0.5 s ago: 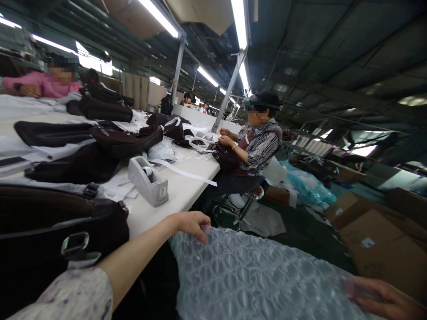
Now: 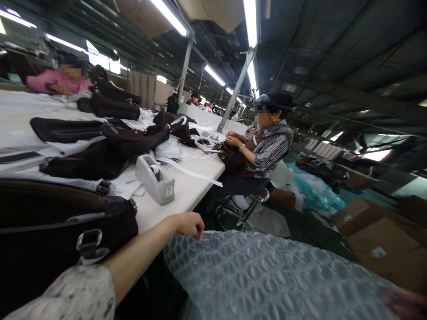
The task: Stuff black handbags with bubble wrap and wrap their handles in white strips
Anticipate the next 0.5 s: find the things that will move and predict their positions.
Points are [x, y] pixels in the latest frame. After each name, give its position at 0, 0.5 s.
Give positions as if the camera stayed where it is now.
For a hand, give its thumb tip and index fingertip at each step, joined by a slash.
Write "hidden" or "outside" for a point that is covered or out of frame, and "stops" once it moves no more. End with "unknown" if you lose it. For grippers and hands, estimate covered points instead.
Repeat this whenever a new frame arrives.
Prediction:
left hand: [206, 238]/[201, 236] [207, 213]/[207, 219]

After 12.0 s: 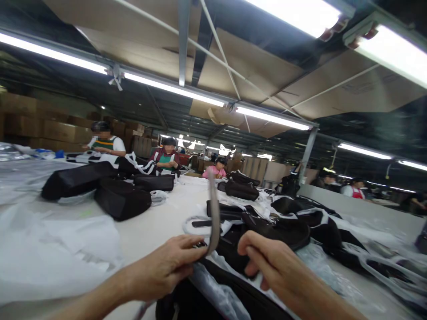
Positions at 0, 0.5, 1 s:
black handbag: [213, 295] [199, 286] [190, 276]
left hand: [188, 271]/[213, 250] [175, 253]/[172, 261] [173, 208]/[175, 206]
right hand: [247, 246]/[241, 260] [208, 230]/[211, 248] [179, 227]/[173, 217]

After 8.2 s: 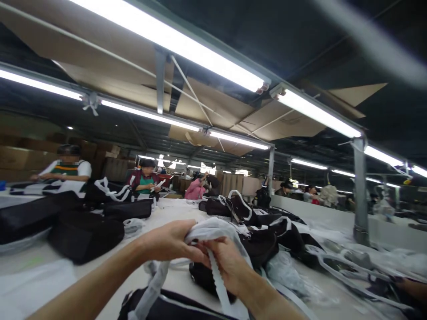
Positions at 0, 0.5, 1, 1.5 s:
black handbag: [177, 309] [182, 298] hidden hidden
white wrapping strip: [218, 277] [220, 251] [224, 215] [210, 205]
left hand: [204, 257]/[204, 247] [209, 212]/[204, 220] [215, 205]/[213, 214] [210, 195]/[208, 200]
right hand: [195, 242]/[202, 241] [203, 228]/[211, 229] [225, 219]/[218, 213] [210, 203]/[212, 214]

